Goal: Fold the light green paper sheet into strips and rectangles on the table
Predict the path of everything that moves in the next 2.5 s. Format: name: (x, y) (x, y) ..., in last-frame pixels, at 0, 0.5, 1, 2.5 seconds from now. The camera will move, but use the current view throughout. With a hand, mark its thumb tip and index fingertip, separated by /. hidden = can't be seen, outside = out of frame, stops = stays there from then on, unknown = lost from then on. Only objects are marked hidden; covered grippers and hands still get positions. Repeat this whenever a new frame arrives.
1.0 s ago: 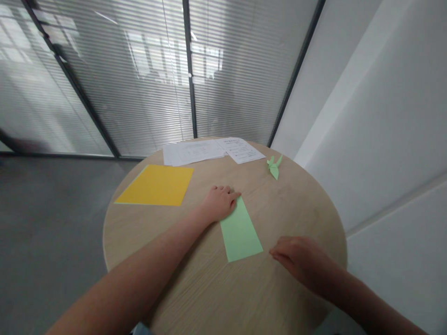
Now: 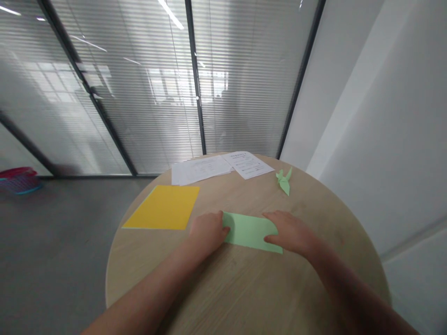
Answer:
light green folded paper sheet: (250, 231) (249, 233) (250, 234) (247, 192)
left hand: (226, 227)/(220, 222) (223, 224)/(223, 217) (230, 227)/(229, 219) (222, 197)/(222, 206)
right hand: (267, 237)/(263, 218) (270, 230)/(272, 222) (270, 231)/(268, 221) (272, 196)/(272, 189)

